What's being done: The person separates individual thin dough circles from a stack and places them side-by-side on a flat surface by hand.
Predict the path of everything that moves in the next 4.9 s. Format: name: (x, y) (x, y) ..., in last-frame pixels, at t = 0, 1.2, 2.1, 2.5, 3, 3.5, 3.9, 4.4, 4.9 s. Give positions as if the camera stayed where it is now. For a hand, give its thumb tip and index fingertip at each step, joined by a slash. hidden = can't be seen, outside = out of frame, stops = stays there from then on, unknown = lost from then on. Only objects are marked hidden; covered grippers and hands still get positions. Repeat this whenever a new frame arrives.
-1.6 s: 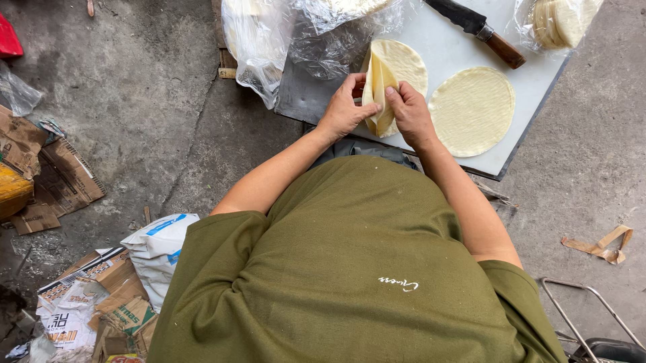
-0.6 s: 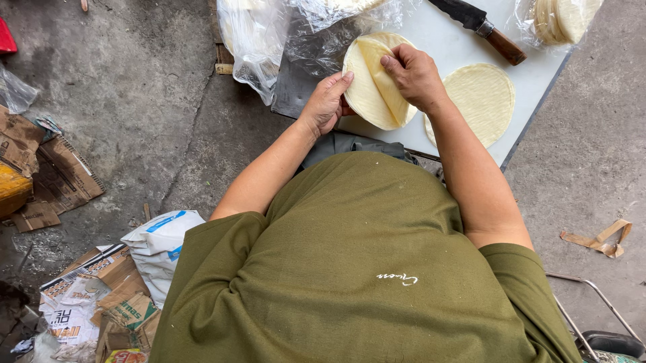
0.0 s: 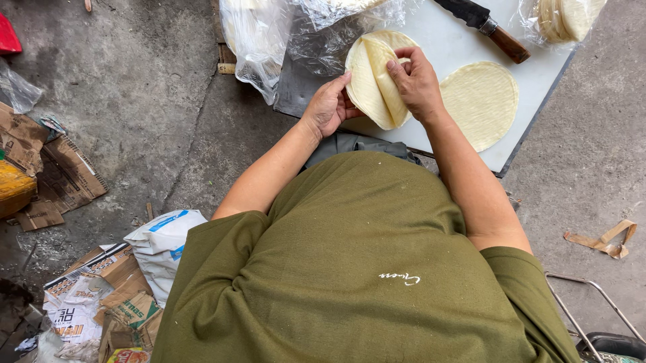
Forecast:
stack of pale yellow dough circles: (382, 80) (373, 78) (378, 83) (379, 85) (372, 81) (368, 88) (365, 90) (364, 95) (389, 95)
thin translucent dough circle: (386, 78) (398, 75) (378, 83) (377, 83) (399, 78) (414, 79) (438, 79) (587, 90) (397, 98)
left hand: (346, 72)/(363, 76) (350, 89)/(350, 76) (350, 81)/(360, 84) (360, 90)/(359, 93) (343, 82)/(344, 84) (347, 92)/(346, 84) (343, 93)/(343, 84) (340, 93)/(337, 82) (324, 82)/(323, 73)
right hand: (389, 62)/(391, 57) (411, 64)/(407, 52) (379, 90)/(377, 87) (372, 92)/(375, 94) (414, 74)/(407, 84) (425, 78)/(426, 80) (458, 79)/(459, 80) (589, 88)/(588, 89) (411, 87)/(415, 88)

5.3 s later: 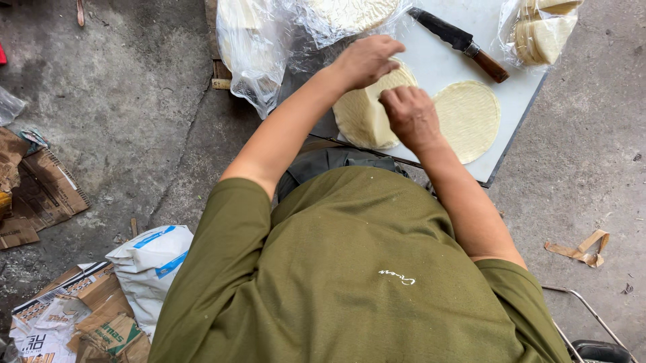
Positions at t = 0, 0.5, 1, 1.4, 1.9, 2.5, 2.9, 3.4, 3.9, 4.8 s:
thin translucent dough circle: (371, 106) (372, 115) (380, 129) (356, 177) (441, 119) (460, 99) (444, 113) (463, 123) (446, 107) (456, 115)
left hand: (399, 65)/(401, 48) (394, 89)/(401, 65) (395, 87)/(400, 64) (392, 88)/(397, 65) (412, 127)/(427, 107) (419, 118)/(425, 118) (403, 128)/(412, 128) (429, 119)/(433, 117) (420, 86)/(415, 85) (352, 87)/(348, 61)
right hand: (383, 98)/(385, 97) (363, 153)/(359, 146) (372, 179)/(361, 167) (386, 215)/(367, 199) (477, 116)/(475, 121) (483, 123)/(482, 115) (463, 138)/(460, 129) (485, 132)/(485, 126) (475, 111)/(477, 110) (422, 100)/(428, 95)

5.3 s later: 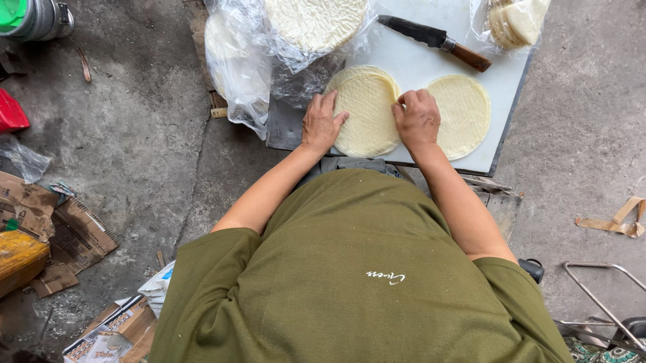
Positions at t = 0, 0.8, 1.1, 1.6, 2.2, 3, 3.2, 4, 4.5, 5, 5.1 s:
thin translucent dough circle: (364, 109) (368, 120) (368, 119) (358, 107) (354, 103) (352, 102) (352, 104) (361, 124) (363, 128) (374, 120) (373, 120)
thin translucent dough circle: (363, 109) (366, 121) (366, 120) (355, 107) (350, 103) (347, 104) (345, 106) (352, 127) (351, 132) (356, 125) (356, 126)
left hand: (346, 116)/(334, 91) (347, 122)/(337, 105) (346, 117)/(337, 110) (345, 113)/(341, 104) (349, 109)/(347, 103) (348, 100)/(349, 103) (343, 100)/(344, 103) (352, 102)/(352, 103) (358, 111)/(354, 106) (356, 112)/(360, 106) (362, 116)/(361, 110)
right hand: (395, 106)/(402, 103) (390, 122)/(397, 112) (389, 113)/(395, 105) (349, 108)/(349, 108) (354, 103)/(353, 102) (349, 112)/(352, 101) (356, 108)/(356, 103) (357, 109)/(358, 111) (365, 102)/(363, 110) (384, 103)/(382, 96) (373, 108)/(378, 95)

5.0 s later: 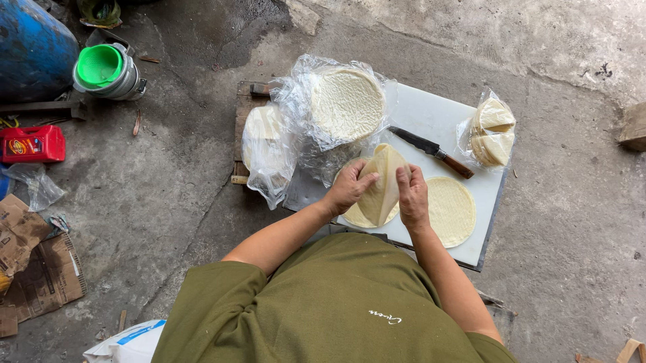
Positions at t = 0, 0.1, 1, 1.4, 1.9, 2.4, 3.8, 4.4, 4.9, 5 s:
thin translucent dough circle: (390, 184) (388, 183) (406, 178) (421, 181) (428, 206) (492, 219) (416, 213) (426, 205) stops
thin translucent dough circle: (374, 186) (375, 186) (383, 173) (385, 160) (382, 165) (339, 156) (337, 169) (353, 176) (339, 180) (339, 182)
pale yellow textured dough circle: hidden hidden (384, 174) (388, 160) (387, 165) (347, 155) (344, 168) (357, 177) (340, 183) (340, 185)
left hand: (376, 175)/(378, 173) (380, 178)/(380, 175) (376, 158)/(382, 156) (359, 155)/(363, 150) (347, 152)/(350, 147) (326, 141)/(327, 137) (322, 155)/(324, 151) (329, 162)/(335, 159) (302, 176)/(300, 177) (305, 179)/(300, 178)
right hand: (399, 170)/(397, 167) (391, 172)/(394, 166) (420, 164)/(412, 159) (447, 173)/(442, 168) (471, 197)/(463, 195) (484, 201)/(482, 209) (423, 217)/(423, 219) (425, 184)/(421, 186) (375, 209)/(379, 209) (389, 218)/(397, 215)

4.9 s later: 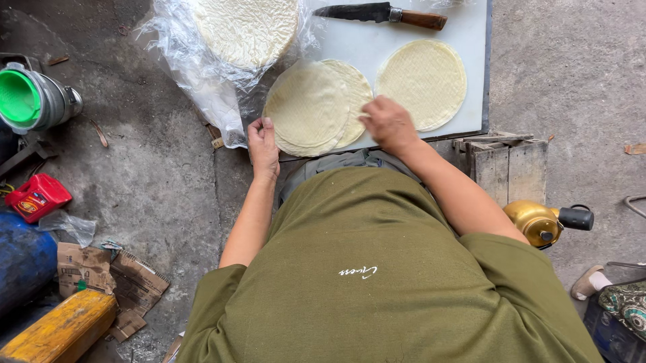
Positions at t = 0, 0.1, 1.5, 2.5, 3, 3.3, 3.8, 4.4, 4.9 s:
thin translucent dough circle: (422, 85) (422, 85) (426, 91) (411, 104) (396, 119) (392, 122) (394, 120) (413, 75) (410, 86)
left hand: (267, 122)/(268, 120) (271, 123)/(269, 122) (268, 127)/(265, 125) (343, 116)/(331, 87) (369, 110)/(373, 110) (362, 107)/(366, 112) (359, 104)/(369, 104) (377, 92)/(380, 92) (370, 115)/(369, 113)
right hand: (358, 119)/(364, 115) (378, 121)/(387, 112) (437, 92)/(437, 86) (414, 112)/(416, 109) (430, 114)/(435, 104) (427, 115)/(430, 107) (429, 110)/(431, 101) (436, 91)/(430, 95) (435, 110)/(432, 110)

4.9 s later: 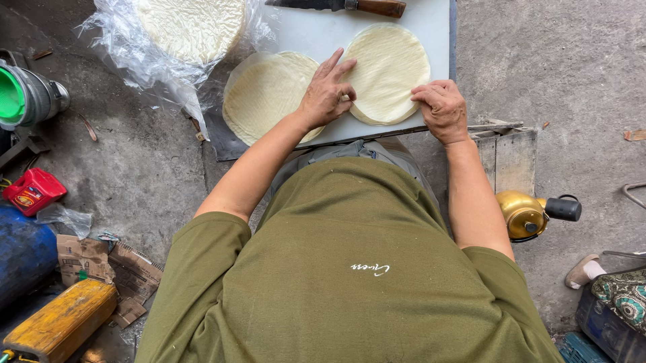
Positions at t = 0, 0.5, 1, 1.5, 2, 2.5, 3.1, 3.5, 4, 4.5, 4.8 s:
thin translucent dough circle: (266, 99) (266, 99) (266, 99) (239, 111) (203, 117) (211, 114) (306, 72) (338, 75) (275, 96) (316, 108) (351, 93)
pale yellow textured dough circle: (266, 103) (266, 103) (266, 103) (266, 103) (266, 103) (266, 103) (262, 113) (257, 112) (253, 118) stops
left hand: (351, 104)/(350, 103) (353, 111)/(350, 109) (349, 118)/(345, 108) (253, 118)/(221, 108) (249, 120)/(248, 110) (251, 125)/(246, 114) (259, 112)/(245, 97) (285, 107)/(278, 94) (280, 63)/(334, 52) (286, 70)/(334, 65) (337, 87)/(337, 62)
right hand: (418, 98)/(415, 97) (419, 98)/(416, 97) (392, 115)/(394, 87) (359, 112)/(362, 94) (272, 80)/(281, 94) (270, 82)/(276, 87) (369, 69)/(367, 65) (389, 76)/(387, 80) (312, 130)/(311, 114) (391, 87)/(387, 84) (403, 85)/(409, 71)

